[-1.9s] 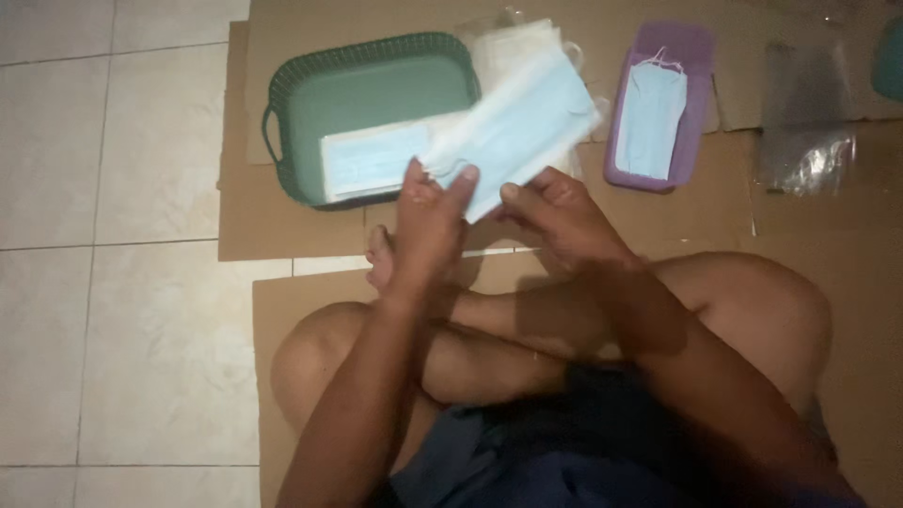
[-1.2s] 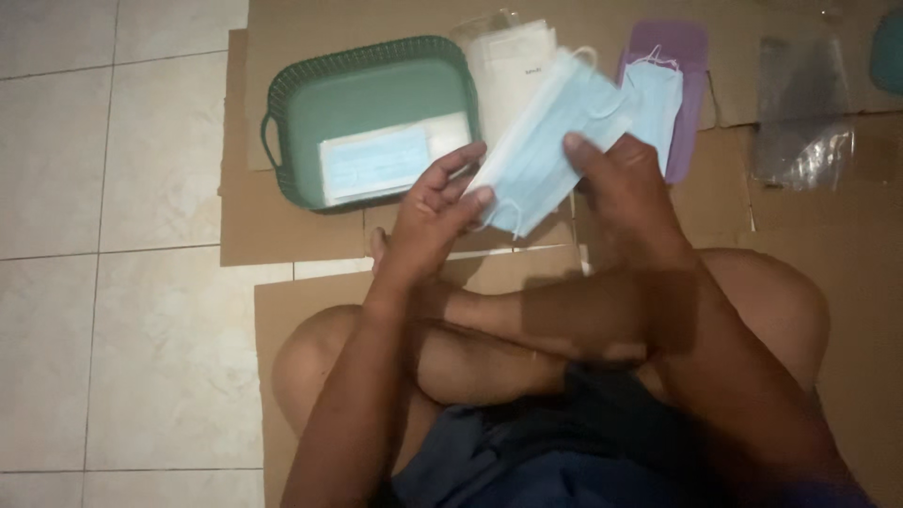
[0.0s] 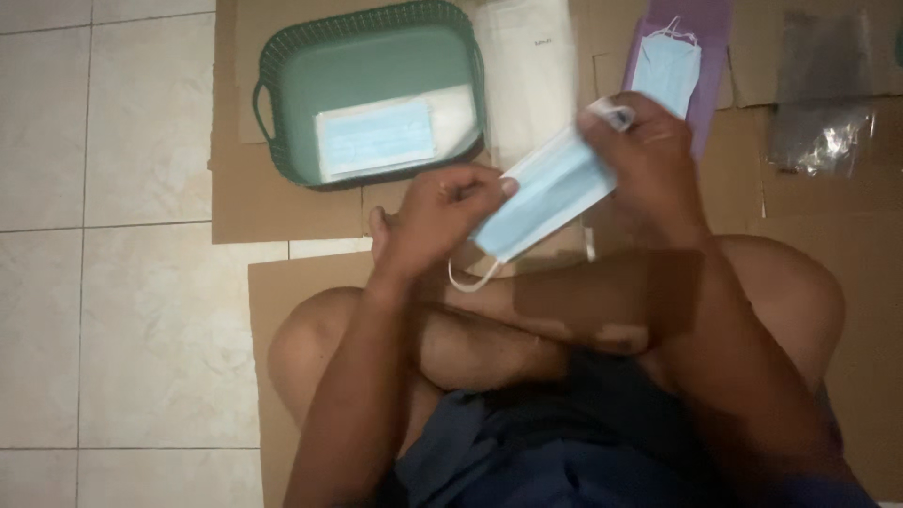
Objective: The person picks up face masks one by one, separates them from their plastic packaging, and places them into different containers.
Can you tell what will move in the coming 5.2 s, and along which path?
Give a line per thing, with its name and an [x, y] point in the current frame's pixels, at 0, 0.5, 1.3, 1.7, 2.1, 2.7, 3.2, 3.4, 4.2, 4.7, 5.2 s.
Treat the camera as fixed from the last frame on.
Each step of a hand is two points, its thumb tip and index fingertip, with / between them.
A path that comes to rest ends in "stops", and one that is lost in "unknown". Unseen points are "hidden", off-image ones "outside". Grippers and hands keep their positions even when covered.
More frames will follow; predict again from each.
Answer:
light blue face mask: [547, 190] [533, 211] [519, 204] [512, 217] [493, 183] [470, 96] [478, 107] [522, 146] [520, 228] [522, 218] [473, 125]
left hand: [512, 184]/[512, 188] [529, 193]/[525, 178] [517, 184]/[509, 168] [494, 158]/[492, 160] [443, 129]/[443, 132] [515, 164]/[488, 144] [519, 179]/[495, 150] [540, 223]/[532, 181] [509, 223]/[496, 247] [482, 213]/[492, 216] [460, 148]/[452, 130]
right hand: [584, 118]/[585, 127] [546, 155]/[549, 154] [542, 161]/[544, 154] [516, 170]/[525, 163] [531, 160]/[527, 178] [518, 167]/[534, 163] [575, 110]/[550, 134] [561, 136]/[560, 145] [520, 218]/[509, 198] [584, 176]/[578, 180] [484, 221]/[479, 193]

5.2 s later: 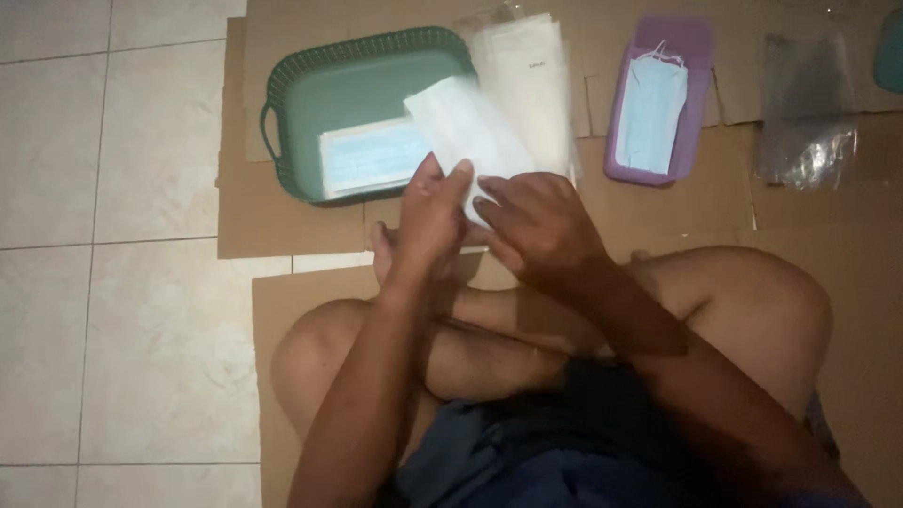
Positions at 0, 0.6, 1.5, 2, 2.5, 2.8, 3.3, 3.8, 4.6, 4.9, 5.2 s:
light blue face mask: [470, 141] [520, 219] [519, 222] [554, 131] [531, 147] [510, 138] [512, 230] [515, 196] [513, 126] [520, 219] [511, 253]
left hand: [458, 162]/[450, 146] [496, 208]/[508, 220] [466, 213]/[480, 216] [534, 217]/[526, 164] [533, 194]/[520, 208] [499, 186]/[489, 185] [509, 189]/[516, 191] [445, 159]/[459, 165] [472, 175]/[460, 147] [501, 206]/[508, 213] [494, 191]/[496, 194]
right hand: [481, 232]/[475, 205] [566, 146]/[567, 136] [572, 175]/[569, 171] [559, 144]/[549, 157] [564, 121]/[566, 144] [587, 117]/[582, 131] [515, 197]/[518, 186] [564, 147]/[567, 148] [581, 133]/[586, 145] [524, 199]/[543, 116] [526, 181]/[524, 172]

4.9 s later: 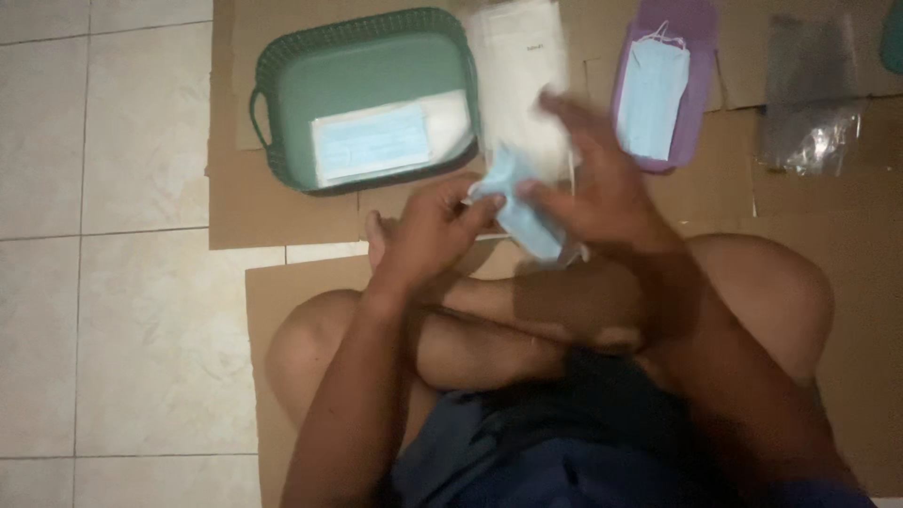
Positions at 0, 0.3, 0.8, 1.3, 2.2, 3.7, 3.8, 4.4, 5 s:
light blue face mask: [519, 209] [509, 244] [528, 173] [511, 225] [489, 133] [491, 156] [500, 157] [527, 152] [497, 178]
left hand: [499, 196]/[506, 202] [492, 179]/[494, 183] [510, 190]/[507, 187] [494, 208]/[502, 206] [475, 171]/[467, 146] [471, 175]/[455, 129] [500, 181]/[470, 123] [512, 218]/[462, 124] [479, 161]/[476, 147]
right hand: [522, 188]/[542, 101] [524, 169]/[523, 159] [525, 152]/[523, 137] [508, 204]/[513, 204] [527, 162]/[530, 160] [521, 171]/[520, 157] [522, 181]/[529, 181] [579, 120]/[582, 134] [510, 195]/[495, 188]

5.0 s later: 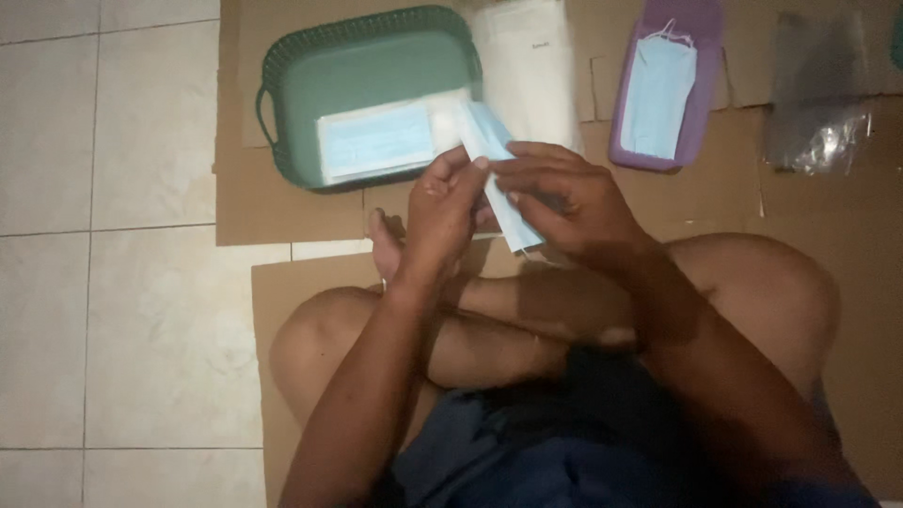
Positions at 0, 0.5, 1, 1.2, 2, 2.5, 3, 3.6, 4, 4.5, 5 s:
light blue face mask: [501, 176] [614, 102] [660, 90] [656, 85] [557, 147] [600, 114] [567, 147] [538, 172] [526, 185] [518, 176] [526, 191]
clear plastic sleeve: hidden hidden hidden [528, 91] [489, 145] [417, 133] [424, 124] [400, 137] [400, 133] [447, 166] [471, 146]
left hand: [482, 159]/[480, 145] [527, 176]/[533, 158] [512, 187]/[516, 191] [525, 173]/[512, 175] [502, 227]/[499, 163] [462, 149]/[440, 122] [416, 136]/[397, 127] [427, 139]/[364, 120] [406, 134]/[367, 127] [453, 136]/[475, 118] [498, 166]/[496, 164]
right hand: [514, 193]/[499, 186] [629, 114]/[655, 84] [681, 95]/[690, 80] [676, 92]/[687, 72] [579, 142]/[581, 137] [614, 111]/[620, 103] [567, 138]/[576, 131] [549, 153]/[556, 147] [539, 168]/[546, 170] [527, 166]/[534, 153] [529, 165]/[530, 164]

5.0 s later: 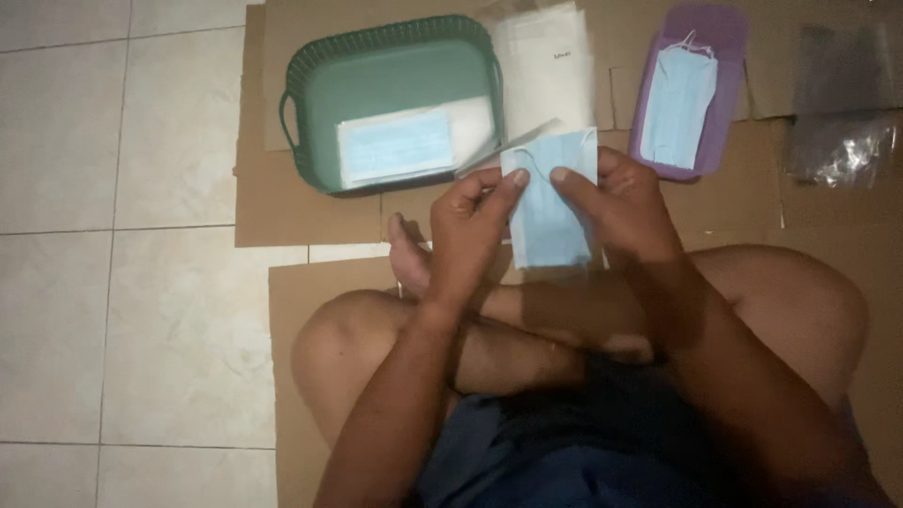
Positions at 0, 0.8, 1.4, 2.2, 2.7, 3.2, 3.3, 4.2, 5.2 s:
light blue face mask: [550, 198] [588, 198] [551, 212] [569, 207] [564, 210] [584, 200] [581, 204] [577, 197] [571, 176]
clear plastic sleeve: [497, 152] [455, 152] [461, 146] [462, 140] [475, 141] [473, 141] [474, 142] [478, 143] [476, 151]
left hand: [523, 172]/[520, 170] [447, 149]/[410, 123] [472, 153]/[436, 123] [461, 151]/[420, 121] [465, 154]/[433, 125] [462, 153]/[445, 130] [463, 154]/[447, 130] [480, 159]/[452, 128] [524, 179]/[479, 162]
right hand: [554, 172]/[554, 171] [591, 169]/[591, 157] [550, 180]/[556, 182] [570, 171]/[573, 165] [560, 176]/[564, 172] [588, 170]/[589, 157] [583, 177]/[579, 158] [584, 158]/[581, 152] [570, 162]/[577, 160]

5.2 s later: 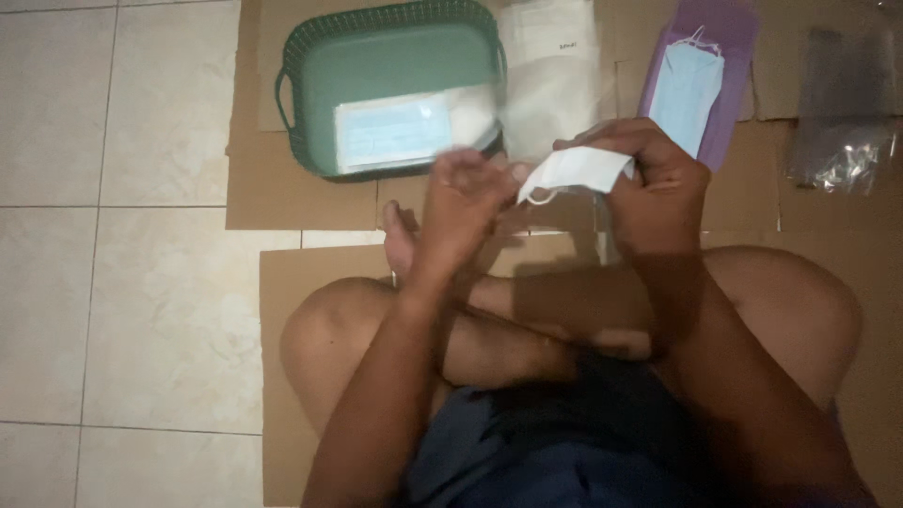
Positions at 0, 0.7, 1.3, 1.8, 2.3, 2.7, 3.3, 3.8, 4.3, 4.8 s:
light blue face mask: [576, 171] [556, 201] [583, 195] [587, 194] [568, 206] [559, 210] [572, 227] [575, 238] [573, 239] [550, 242]
clear plastic sleeve: [480, 141] [461, 114] [454, 121] [457, 127] [463, 121] [480, 132] [497, 141] [510, 152] [498, 148] [478, 136]
left hand: [528, 172]/[482, 152] [503, 160]/[470, 112] [494, 158]/[458, 113] [514, 171]/[481, 117] [514, 171]/[471, 114] [517, 173]/[493, 134] [535, 209]/[513, 132] [537, 218]/[530, 144] [523, 181]/[519, 139] [536, 195]/[523, 144]
right hand: [576, 156]/[582, 154] [562, 185]/[571, 186] [595, 164]/[604, 158] [590, 151]/[599, 158] [573, 173]/[568, 158] [548, 182]/[549, 166] [565, 183]/[569, 178] [549, 188]/[543, 188] [552, 192]/[564, 195] [550, 200]/[551, 200]

